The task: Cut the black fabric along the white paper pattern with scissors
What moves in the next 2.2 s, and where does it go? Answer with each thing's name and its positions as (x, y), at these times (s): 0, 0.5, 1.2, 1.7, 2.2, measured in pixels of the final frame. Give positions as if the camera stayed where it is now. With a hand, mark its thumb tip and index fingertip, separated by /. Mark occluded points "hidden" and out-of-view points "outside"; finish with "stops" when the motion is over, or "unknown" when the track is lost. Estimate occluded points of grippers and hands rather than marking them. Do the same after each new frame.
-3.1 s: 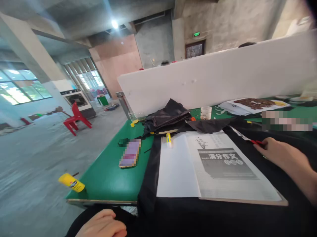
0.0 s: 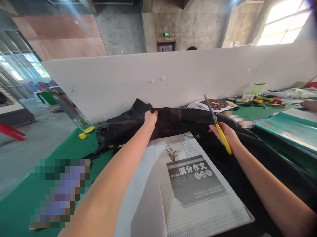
red and yellow scissors: hidden hidden (215, 128) (216, 128) (217, 135)
large black fabric sheet: (238, 158) (244, 163) (238, 161) (237, 163) (236, 161)
left hand: (157, 110)/(158, 112) (170, 119)/(170, 110) (189, 128)/(189, 122) (190, 116)/(189, 115) (187, 97)/(184, 99)

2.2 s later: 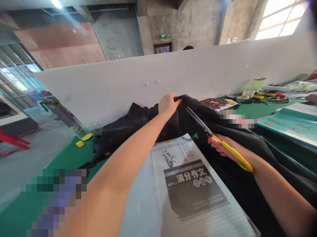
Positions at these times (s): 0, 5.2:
red and yellow scissors: (215, 138) (209, 141)
large black fabric sheet: (238, 165) (248, 181)
left hand: (182, 99)/(179, 102) (194, 140)/(194, 142)
right hand: (209, 140)/(211, 146) (203, 137)/(204, 144)

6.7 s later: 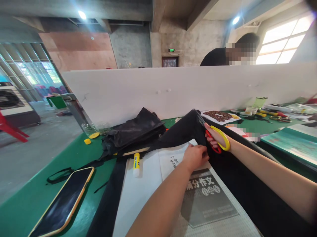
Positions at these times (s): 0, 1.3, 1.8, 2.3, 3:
red and yellow scissors: (211, 132) (206, 115) (206, 112) (207, 109) (214, 131)
large black fabric sheet: (248, 174) (241, 169) (235, 168) (232, 168) (245, 172)
left hand: (206, 155)/(205, 155) (206, 155)/(204, 155) (206, 155)/(203, 155) (207, 156)/(204, 157) (198, 146)/(197, 144)
right hand: (205, 122)/(208, 135) (202, 108)/(204, 119) unknown

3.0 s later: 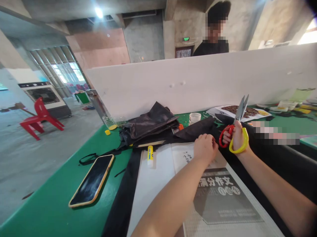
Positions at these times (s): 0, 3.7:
left hand: (215, 144)/(214, 142) (202, 108)/(205, 109)

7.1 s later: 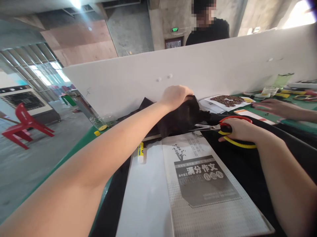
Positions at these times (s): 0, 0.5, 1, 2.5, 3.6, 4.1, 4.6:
red and yellow scissors: hidden (215, 129) (210, 130) (203, 132) (196, 134) (196, 134) (188, 137)
small black fabric offcut: (181, 117) (181, 119) (179, 119) (177, 118) (181, 118) (184, 117) (190, 118)
left hand: (191, 96)/(192, 99) (196, 100)/(197, 103) (195, 99)/(195, 103) (194, 98)/(195, 101) (200, 99)/(200, 102) (202, 97)/(203, 100) (206, 98)/(207, 102)

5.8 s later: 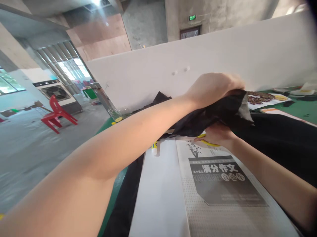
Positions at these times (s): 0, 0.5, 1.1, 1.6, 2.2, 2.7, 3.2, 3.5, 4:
red and yellow scissors: (197, 138) (192, 137) (186, 136) (202, 127) (221, 117) (223, 117) (216, 120) (215, 119) (248, 169)
small black fabric offcut: (215, 112) (220, 113) (219, 105) (206, 69) (174, 91) (166, 104) stops
left hand: (239, 89)/(237, 97) (235, 91)/(232, 99) (233, 73)/(232, 84) (181, 47)/(182, 51) (175, 92)/(167, 85) (189, 140)/(192, 130) (164, 206)/(171, 186) (126, 207)/(133, 188) outside

